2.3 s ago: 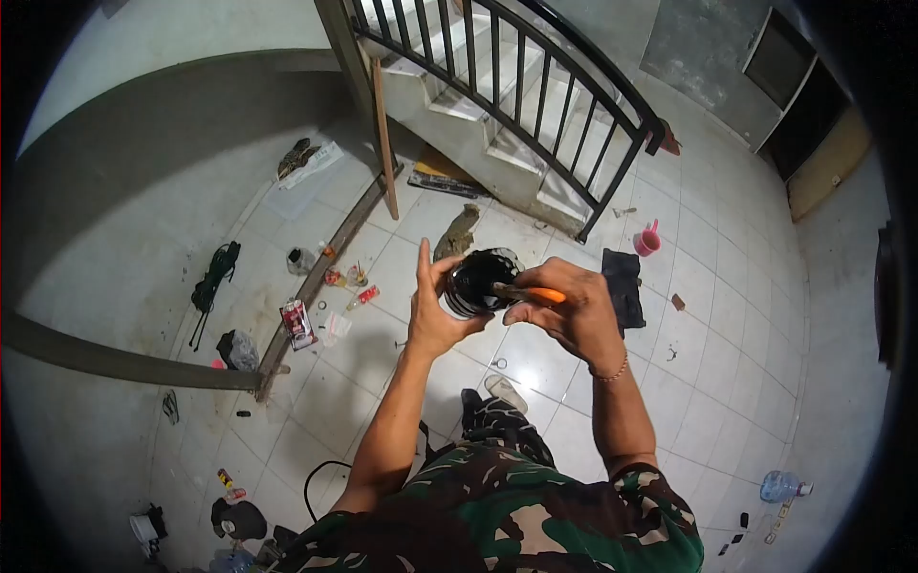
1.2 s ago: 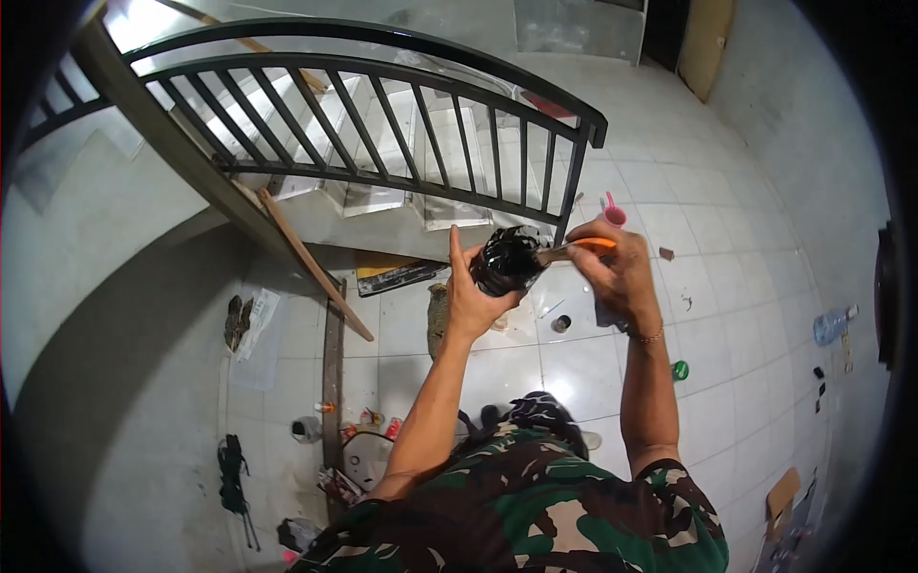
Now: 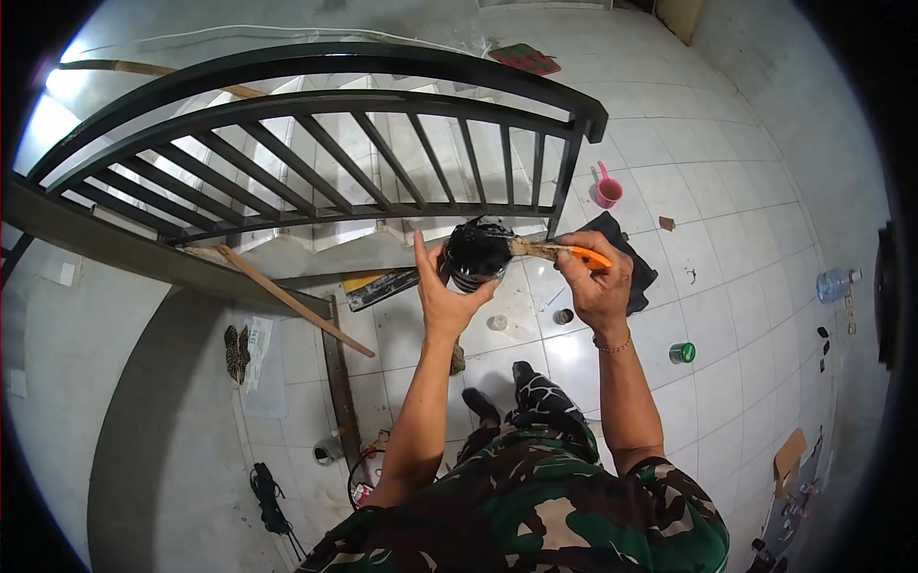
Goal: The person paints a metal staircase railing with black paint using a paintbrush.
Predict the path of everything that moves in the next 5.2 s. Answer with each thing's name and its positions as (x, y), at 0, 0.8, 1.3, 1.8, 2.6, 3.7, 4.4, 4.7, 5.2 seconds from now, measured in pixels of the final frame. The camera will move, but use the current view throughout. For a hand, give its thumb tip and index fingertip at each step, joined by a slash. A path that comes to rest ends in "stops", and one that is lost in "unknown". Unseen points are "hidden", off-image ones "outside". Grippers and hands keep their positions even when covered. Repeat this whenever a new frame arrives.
black paint container: (476, 255) (218, 242) (249, 232) (263, 219) (310, 214) (312, 151) (283, 182) (254, 203) (253, 204)
paintbrush with orange handle: (545, 251) (219, 223) (245, 216) (279, 205) (323, 211) (374, 107) (425, 98) (256, 106) (471, 108)
left hand: (495, 282)/(415, 231) (235, 259)/(181, 236) (260, 248)/(213, 214) (278, 233)/(227, 194) (320, 233)/(272, 185) (325, 165)/(271, 145) (292, 197)/(244, 178) (262, 214)/(216, 201) (262, 219)/(218, 205)
right hand: (564, 251)/(564, 244) (226, 212)/(231, 208) (252, 211)/(254, 209) (291, 204)/(295, 194) (325, 217)/(334, 207) (397, 120)/(400, 112) (426, 110)/(436, 105) (262, 120)/(269, 108) (468, 115)/(481, 114)

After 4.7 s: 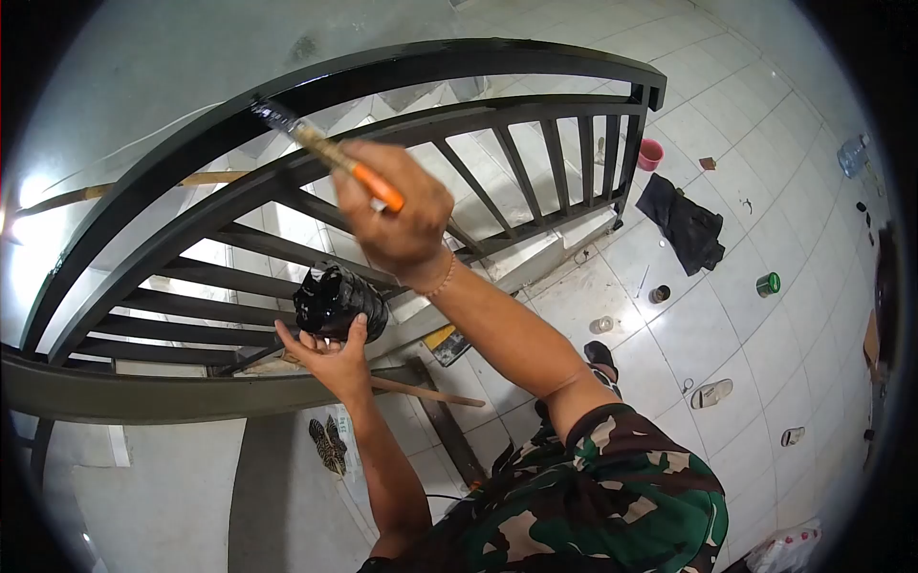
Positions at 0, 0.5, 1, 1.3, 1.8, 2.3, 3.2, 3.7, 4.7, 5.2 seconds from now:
black paint container: (340, 305) (339, 307) (302, 367) (305, 359) (334, 327) (362, 276) (320, 320) (288, 357) (272, 364) (272, 367)
paintbrush with orange handle: (324, 149) (600, 102) (141, 276) (456, 102) (480, 74) (627, 66) (389, 94) (78, 307) (101, 280) (122, 251)
left hand: (360, 317)/(280, 319) (363, 323)/(284, 323) (324, 378)/(259, 383) (323, 371)/(259, 376) (353, 342)/(278, 342) (385, 288)/(298, 297) (345, 331)/(267, 348) (303, 365)/(245, 371) (294, 371)/(241, 380) (291, 372)/(244, 382)
right hand: (344, 173)/(354, 148) (603, 111)/(612, 108) (162, 294)/(153, 276) (476, 116)/(485, 107) (517, 70)/(510, 69) (623, 69)/(629, 62) (385, 108)/(391, 85) (84, 311)/(81, 300) (101, 277)/(103, 265) (118, 260)/(129, 231)

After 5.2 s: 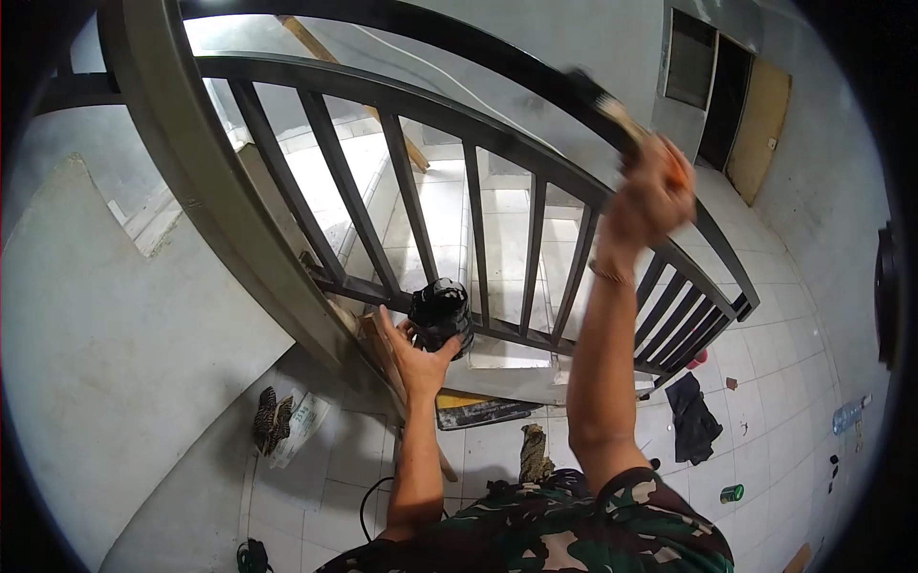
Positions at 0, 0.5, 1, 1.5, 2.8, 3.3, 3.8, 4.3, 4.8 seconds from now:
black paint container: (440, 317) (464, 300) (492, 301) (518, 310) (507, 313) (480, 313) (453, 314) (467, 316) (514, 321)
paintbrush with orange handle: (627, 125) (680, 193) (665, 217) (748, 276) (739, 269) (446, 27) (562, 189) (613, 198) (729, 281)
left hand: (459, 335)/(383, 307) (479, 323)/(410, 285) (504, 320)/(439, 277) (526, 328)/(472, 279) (521, 332)/(460, 283) (480, 351)/(450, 309) (467, 335)/(398, 299) (478, 336)/(411, 297) (525, 343)/(464, 291)
right hand: (659, 139)/(652, 132) (704, 221)/(699, 210) (650, 213)/(662, 213) (751, 278)/(752, 281) (743, 263)/(745, 265) (383, 48)/(392, 56) (582, 204)/(581, 195) (626, 216)/(630, 207) (754, 291)/(747, 290)

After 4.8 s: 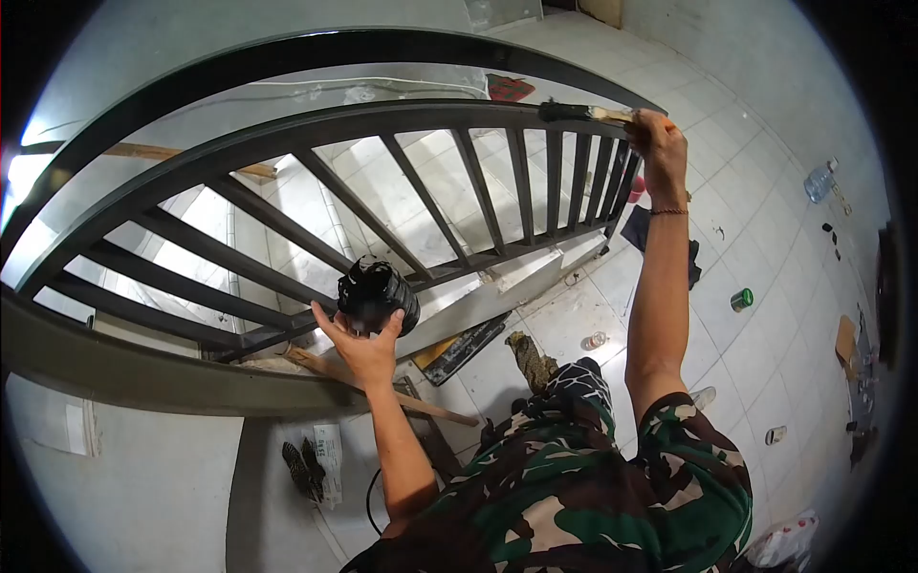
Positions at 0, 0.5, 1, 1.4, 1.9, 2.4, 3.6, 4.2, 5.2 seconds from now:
black paint container: (377, 298) (405, 286) (427, 286) (426, 284) (558, 210) (592, 186) (616, 179) (618, 179) (580, 208)
paintbrush with orange handle: (605, 115) (626, 111) (508, 58) (629, 120) (672, 135) (653, 122) (653, 122) (657, 131) (657, 129)
left hand: (400, 313)/(315, 301) (427, 304)/(341, 288) (447, 305)/(363, 282) (445, 306)/(361, 280) (569, 238)/(505, 183) (613, 206)/(541, 157) (635, 199)/(571, 147) (639, 196)/(570, 148) (597, 229)/(535, 185)
right hand: (644, 112)/(634, 114) (631, 107)/(632, 102) (537, 33)/(537, 45) (642, 115)/(640, 114) (677, 147)/(676, 139) (658, 130)/(653, 120) (655, 131)/(658, 121) (658, 136)/(660, 130) (660, 135)/(662, 131)

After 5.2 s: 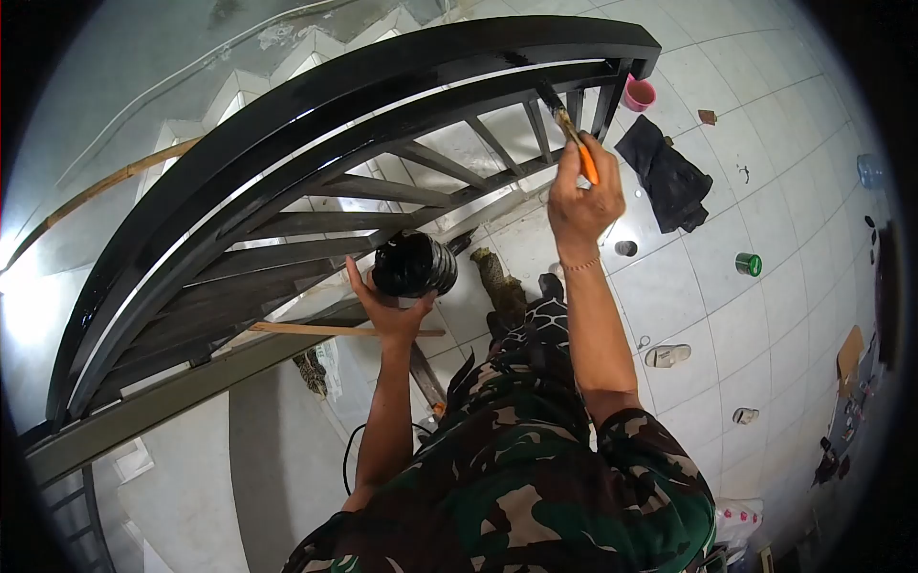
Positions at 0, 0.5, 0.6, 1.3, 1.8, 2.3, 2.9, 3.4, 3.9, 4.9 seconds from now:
black paint container: (413, 266) (415, 261) (416, 260) (418, 261) (421, 254) (431, 253) (434, 259) (427, 254) (396, 261) (492, 242)
paintbrush with orange handle: (569, 132) (530, 142) (478, 157) (487, 149) (503, 151) (489, 162) (594, 128) (606, 127) (513, 155) (521, 247)
left hand: (436, 291)/(346, 257) (434, 286)/(351, 251) (439, 286)/(357, 246) (439, 285)/(354, 247) (441, 278)/(360, 237) (453, 283)/(368, 237) (455, 288)/(372, 239) (446, 281)/(366, 242) (414, 282)/(338, 259) (510, 270)/(431, 208)
right hand: (573, 145)/(581, 136) (505, 162)/(518, 143) (464, 174)/(471, 158) (488, 158)/(499, 142) (498, 165)/(510, 152) (503, 174)/(506, 159) (592, 138)/(595, 136) (606, 136)/(613, 129) (527, 172)/(532, 159) (530, 260)/(524, 242)

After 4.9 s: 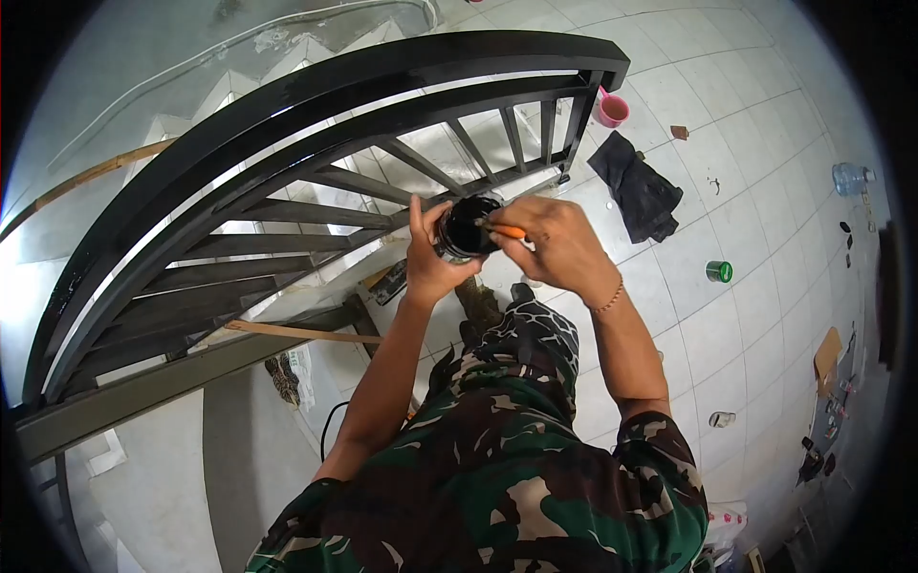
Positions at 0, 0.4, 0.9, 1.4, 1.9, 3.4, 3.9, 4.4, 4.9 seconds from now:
black paint container: (468, 229) (476, 213) (475, 207) (450, 206) (406, 217) (341, 242) (368, 242) (380, 241) (394, 236)
paintbrush with orange handle: (495, 226) (522, 212) (528, 202) (507, 194) (457, 175) (349, 133) (361, 136) (394, 117) (408, 127)
left hand: (484, 257)/(413, 196) (488, 241)/(419, 182) (487, 235)/(416, 177) (470, 235)/(392, 185) (427, 241)/(345, 211) (368, 257)/(293, 256) (393, 258)/(317, 245) (400, 259)/(325, 242) (417, 256)/(340, 230)
right hand: (503, 238)/(497, 221) (528, 221)/(528, 207) (535, 211)/(535, 196) (519, 199)/(519, 186) (471, 158)/(470, 158) (378, 114)/(369, 128) (383, 128)/(377, 138) (424, 107)/(416, 111) (435, 121)/(429, 126)

